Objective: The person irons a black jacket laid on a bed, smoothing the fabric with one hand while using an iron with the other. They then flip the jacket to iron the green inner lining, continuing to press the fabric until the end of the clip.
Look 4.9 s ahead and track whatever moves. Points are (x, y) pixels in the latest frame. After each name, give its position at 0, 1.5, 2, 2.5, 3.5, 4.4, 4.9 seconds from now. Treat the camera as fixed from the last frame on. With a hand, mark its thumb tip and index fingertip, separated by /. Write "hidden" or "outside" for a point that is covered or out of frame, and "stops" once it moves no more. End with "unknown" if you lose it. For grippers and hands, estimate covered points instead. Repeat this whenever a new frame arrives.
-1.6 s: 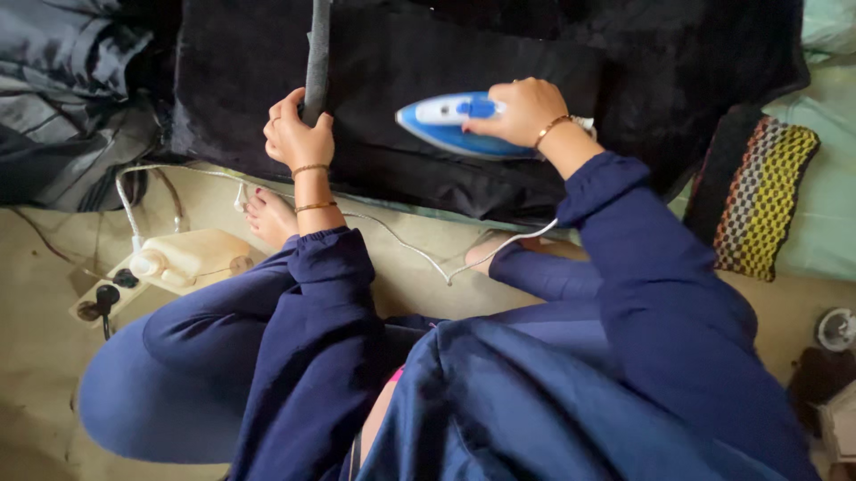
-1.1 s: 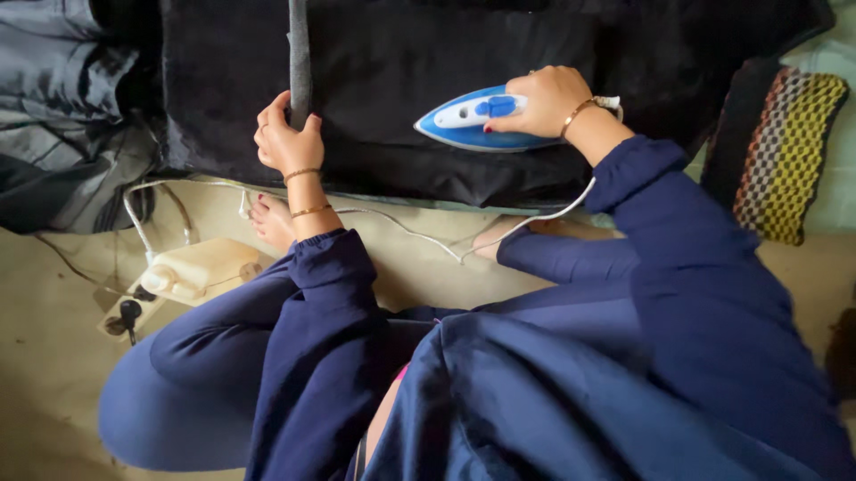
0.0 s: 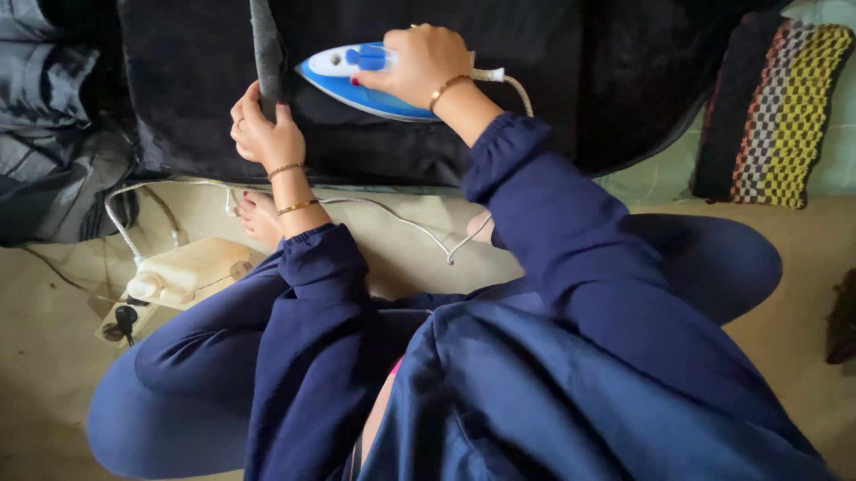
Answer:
blue and white iron: (377, 80) (391, 89) (549, 97) (513, 65) (530, 61) (441, 87) (432, 91)
black jacket with grey hem: (415, 134) (418, 136) (419, 83) (414, 82) (421, 79) (400, 119) (383, 129)
right hand: (357, 80)/(395, 62) (378, 99)/(415, 72) (550, 82)/(582, 76) (505, 48)/(540, 51) (530, 30)/(562, 45) (434, 94)/(470, 66) (430, 104)/(462, 77)

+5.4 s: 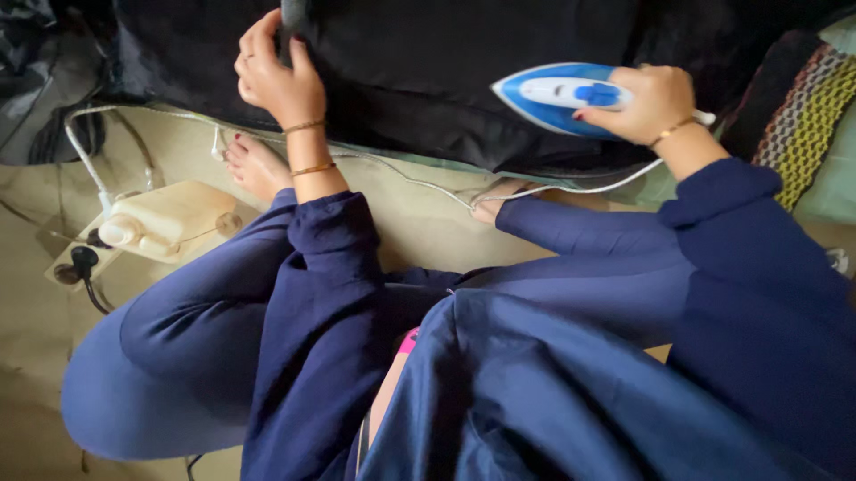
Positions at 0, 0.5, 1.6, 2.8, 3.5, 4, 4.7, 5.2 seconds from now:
blue and white iron: (582, 100) (396, 63) (482, 59) outside (609, 45) (591, 107) (578, 82) (541, 12)
black jacket with grey hem: (448, 60) (432, 123) (448, 101) (453, 31) stops
left hand: (297, 40)/(279, 17) (252, 30)/(253, 12) (299, 58)/(272, 28) (337, 20)/outside (337, 22)/outside (334, 26)/outside (320, 35)/outside (310, 42)/(287, 0)
right hand: (578, 116)/(619, 96) (386, 69)/(429, 48) (472, 67)/(514, 44) outside (637, 7)/(653, 25) (604, 88)/(620, 101) (593, 59)/(603, 80) outside

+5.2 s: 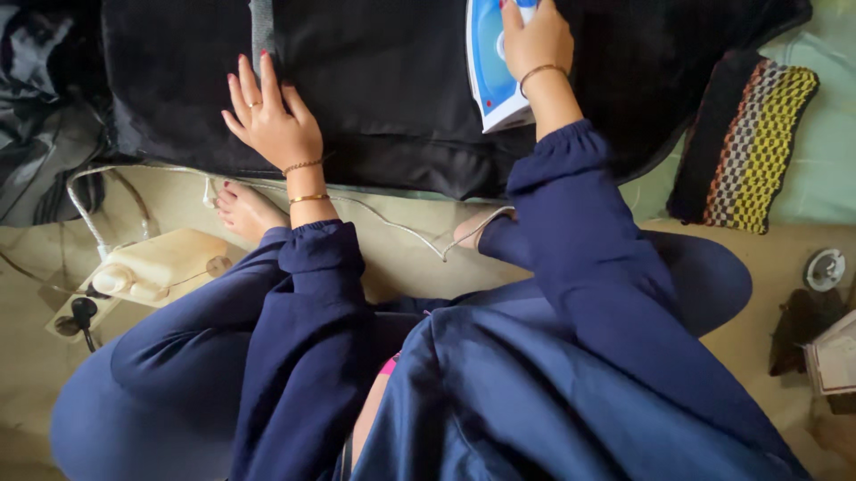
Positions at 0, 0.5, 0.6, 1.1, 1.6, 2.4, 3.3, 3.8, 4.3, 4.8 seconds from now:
blue and white iron: (498, 56) (491, 99) (487, 76) (508, 96) (441, 111) (534, 115) (463, 76) (543, 75) (595, 101) (730, 164)
left hand: (286, 87)/(264, 52) (287, 83)/(266, 49) (290, 86)/(267, 51) (291, 80)/(268, 52) (263, 81)/(217, 57) (278, 83)/(251, 61) (270, 89)/(247, 67) (267, 89)/(246, 65) (325, 84)/(304, 46) (563, 196)/(584, 157)
right hand: (508, 2)/(533, 8) (496, 76)/(522, 86) (494, 42)/(516, 53) (513, 77)/(526, 75) (439, 105)/(464, 83) (525, 116)/(559, 100) (457, 62)/(496, 52) (540, 61)/(578, 54) (600, 77)/(623, 85) (759, 144)/(754, 149)

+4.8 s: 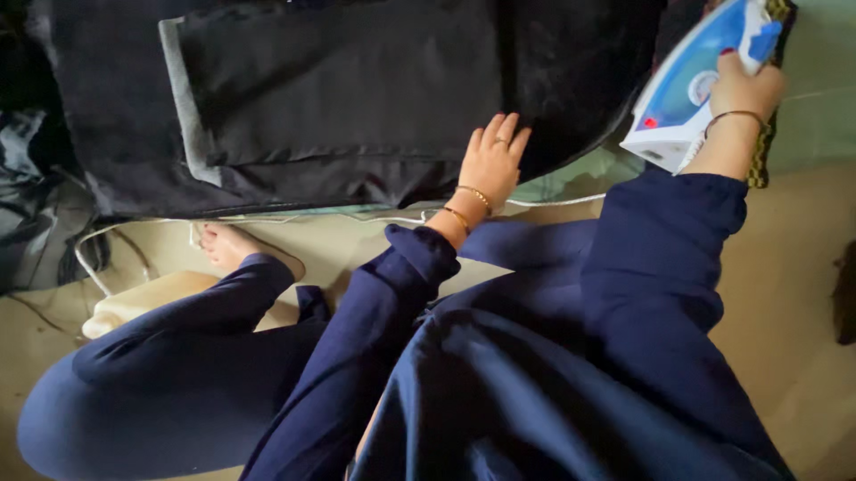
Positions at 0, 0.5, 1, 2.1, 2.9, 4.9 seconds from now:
blue and white iron: (698, 86) (712, 91) (719, 80) stops
black jacket with grey hem: (341, 96) (345, 99) (385, 69) (424, 55) (413, 99) (417, 3)
left hand: (520, 170)/(526, 127) (506, 140)/(507, 119) (527, 137)/(531, 109) (383, 118)/(373, 91) (340, 111)/(337, 107) (274, 10)/outside
right hand: (726, 55)/(725, 61) (772, 27)/(828, 7) (528, 36)/(524, 40) (382, 117)/(379, 94) (468, 84)/(472, 71) outside

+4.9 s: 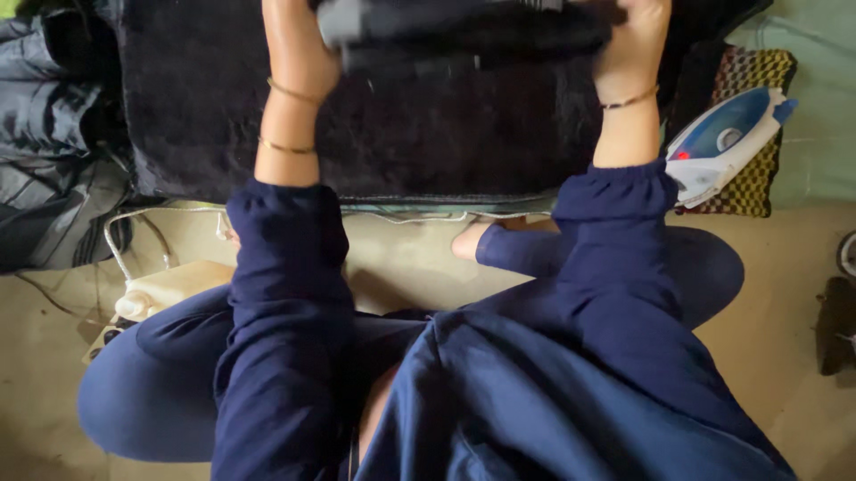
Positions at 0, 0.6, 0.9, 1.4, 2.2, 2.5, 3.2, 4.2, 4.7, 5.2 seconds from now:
black jacket with grey hem: (461, 29) (451, 80) (440, 91) (450, 80) (441, 89) (444, 90) (441, 95) (431, 85) stops
left hand: (324, 11)/outside (367, 100)/(360, 108) (390, 111)/(371, 112) (390, 127)/(381, 139) (386, 123)/(386, 130) (402, 119)/(393, 131) (399, 118)/(385, 118) (424, 126)/(403, 118) (388, 112)/(320, 78) (377, 106)/(376, 102)
right hand: (595, 10)/(584, 2) (515, 104)/(526, 92) (486, 124)/(492, 104) (395, 123)/(395, 99) (407, 150)/(400, 133) (421, 149)/(409, 131) (510, 144)/(505, 142) (471, 121)/(471, 114) (460, 131)/(462, 124) (465, 115)/(471, 108)

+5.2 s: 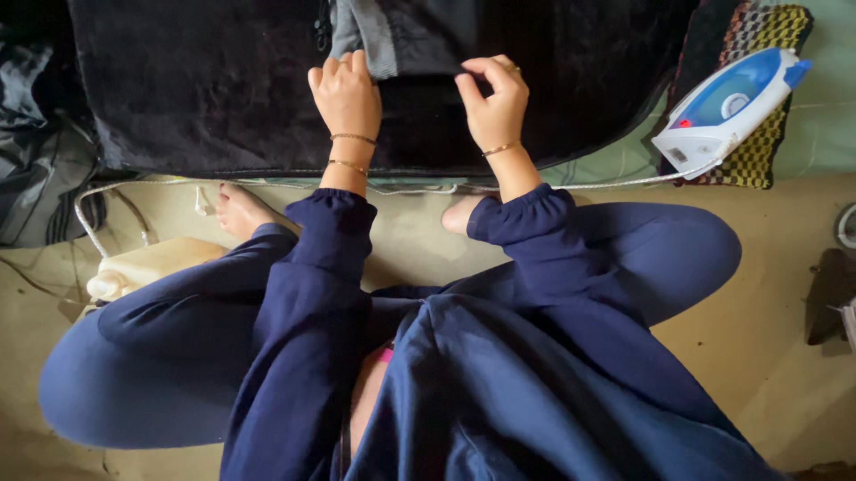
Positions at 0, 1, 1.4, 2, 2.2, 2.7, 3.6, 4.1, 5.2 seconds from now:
blue and white iron: (728, 111) (728, 111) (728, 111) (728, 111) (728, 111) (728, 111) (728, 111) (728, 111) (691, 41)
black jacket with grey hem: (421, 43) (437, 53) (424, 57) (427, 57) (428, 58) (427, 46) (434, 36) (428, 22) (428, 22)
left hand: (364, 69)/(362, 64) (381, 40)/(369, 16) (366, 89)/(356, 73) (372, 87)/(354, 90) (382, 89)/(368, 96) (372, 72)/(334, 68) (378, 45)/(335, 3) (439, 79)/(426, 31) (341, 53)/(324, 52)
right hand: (461, 76)/(467, 68) (416, 132)/(441, 94) (446, 113)/(452, 109) (502, 99)/(503, 91) (506, 103)/(505, 102) (494, 75)/(505, 70) (500, 72)/(521, 45) (437, 37)/outside (738, 16)/outside

